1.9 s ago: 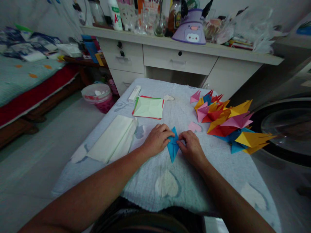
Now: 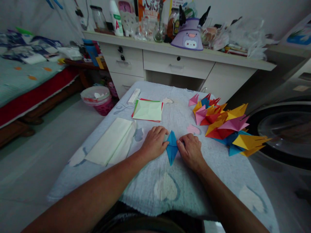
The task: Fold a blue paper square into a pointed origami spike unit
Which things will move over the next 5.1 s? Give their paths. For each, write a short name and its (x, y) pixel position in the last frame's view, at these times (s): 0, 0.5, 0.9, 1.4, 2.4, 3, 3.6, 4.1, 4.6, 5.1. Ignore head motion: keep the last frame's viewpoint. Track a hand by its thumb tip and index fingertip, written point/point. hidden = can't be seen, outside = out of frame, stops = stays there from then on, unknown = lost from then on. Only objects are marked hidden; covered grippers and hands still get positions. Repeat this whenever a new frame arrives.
blue folded origami paper: (172, 148) (172, 147) (172, 147) (178, 137) (173, 144) (173, 144) (172, 145) (173, 137) stops
left hand: (168, 142)/(169, 136) (167, 142)/(167, 140) (168, 141)/(170, 132) (176, 141)/(174, 140) (173, 138)/(169, 131) (168, 141)/(169, 134) (165, 142)/(173, 143) (169, 144)/(169, 144) (168, 141)/(168, 140) (170, 141)/(170, 141)
right hand: (177, 141)/(178, 143) (176, 145)/(178, 144) (177, 145)/(178, 142) (181, 143)/(182, 142) (178, 141)/(183, 140) (178, 142)/(178, 143) (182, 148)/(174, 143) (178, 142)/(176, 143) (177, 141)/(177, 141) (173, 141)/(176, 141)

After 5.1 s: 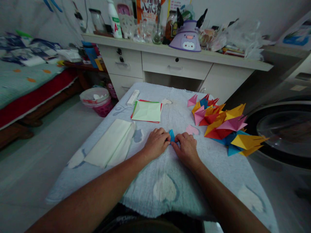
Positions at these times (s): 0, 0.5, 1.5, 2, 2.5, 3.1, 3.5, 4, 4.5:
blue folded origami paper: (172, 137) (171, 138) (172, 140) (172, 147) (172, 148) stops
left hand: (169, 142)/(169, 142) (166, 142)/(168, 140) (168, 142)/(169, 135) (169, 144)/(170, 138) (169, 144)/(170, 142) (171, 148)/(173, 148) (171, 149)/(174, 150) (173, 149)/(174, 149) (174, 146)/(175, 145)
right hand: (172, 142)/(175, 142) (176, 142)/(178, 141) (178, 144)/(176, 146) (177, 145)/(180, 140) (176, 145)/(176, 139) (175, 148)/(173, 140) (179, 151)/(173, 136) (179, 152)/(174, 134) (178, 145)/(179, 146)

